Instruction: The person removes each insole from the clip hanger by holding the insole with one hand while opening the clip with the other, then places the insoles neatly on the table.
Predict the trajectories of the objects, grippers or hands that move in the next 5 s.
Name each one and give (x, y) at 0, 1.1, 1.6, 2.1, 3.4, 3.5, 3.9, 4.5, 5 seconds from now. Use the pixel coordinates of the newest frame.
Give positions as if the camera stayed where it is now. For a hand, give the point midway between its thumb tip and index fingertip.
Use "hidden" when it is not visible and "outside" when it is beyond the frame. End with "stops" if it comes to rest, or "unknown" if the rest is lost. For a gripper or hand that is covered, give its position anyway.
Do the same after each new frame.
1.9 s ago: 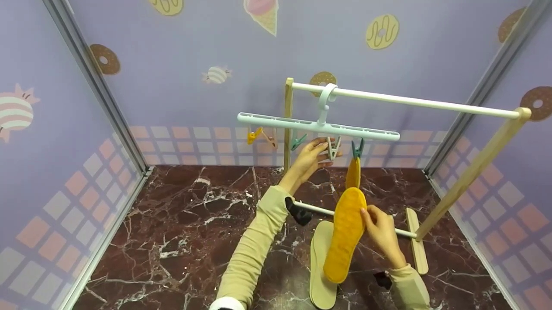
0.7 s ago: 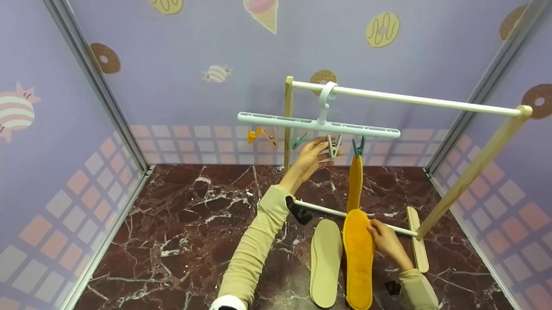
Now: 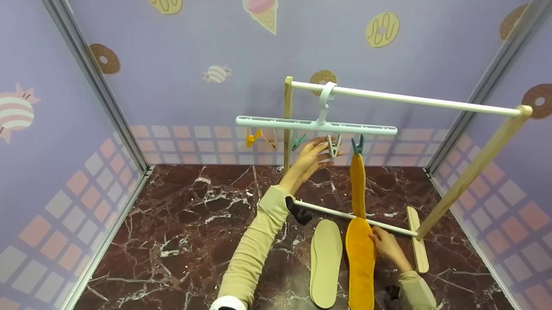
orange insole: (358, 189) (358, 189) (358, 189) (358, 189) (358, 189) (358, 189) (358, 189) (358, 189) (354, 203)
left hand: (327, 138) (326, 138) (329, 138) (329, 140) (332, 142) (333, 143) (337, 146) (340, 148) (344, 147)
right hand: (366, 231) (369, 235) (370, 237) (371, 238) (370, 220) (368, 216) (361, 203) (352, 193) (348, 189)

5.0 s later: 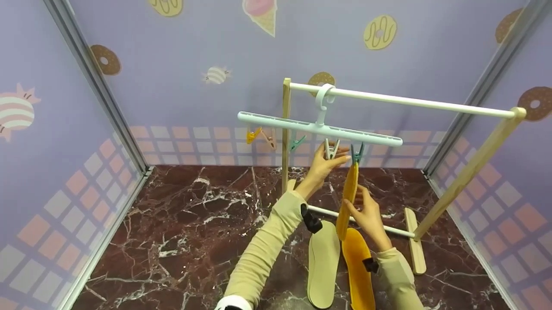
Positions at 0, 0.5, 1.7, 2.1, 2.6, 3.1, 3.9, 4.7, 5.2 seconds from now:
orange insole: (348, 201) (345, 202) (340, 205) (340, 205) (341, 206) (343, 207) (343, 210) (345, 212) (348, 212)
right hand: (345, 190) (344, 191) (341, 195) (342, 196) (343, 195) (345, 196) (345, 200) (348, 202) (351, 203)

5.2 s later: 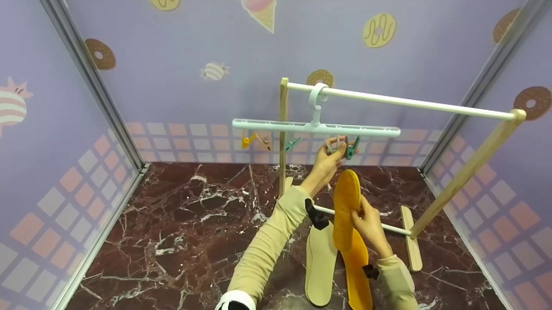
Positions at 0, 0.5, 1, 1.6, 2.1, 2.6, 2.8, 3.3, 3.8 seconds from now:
orange insole: (346, 210) (346, 211) (346, 212) (349, 212) (351, 213) (353, 217) (353, 218) (353, 223) (355, 233)
left hand: (342, 138) (337, 139) (330, 144) (323, 152) (317, 165) (311, 177) (308, 182) (302, 191) (299, 194)
right hand: (349, 201) (349, 203) (349, 203) (353, 202) (357, 198) (360, 198) (359, 199) (359, 202) (360, 208)

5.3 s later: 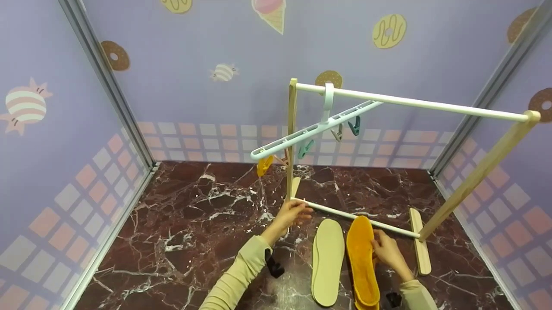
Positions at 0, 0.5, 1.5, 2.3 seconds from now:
right hand: (367, 232) (370, 237) (372, 244) (373, 246)

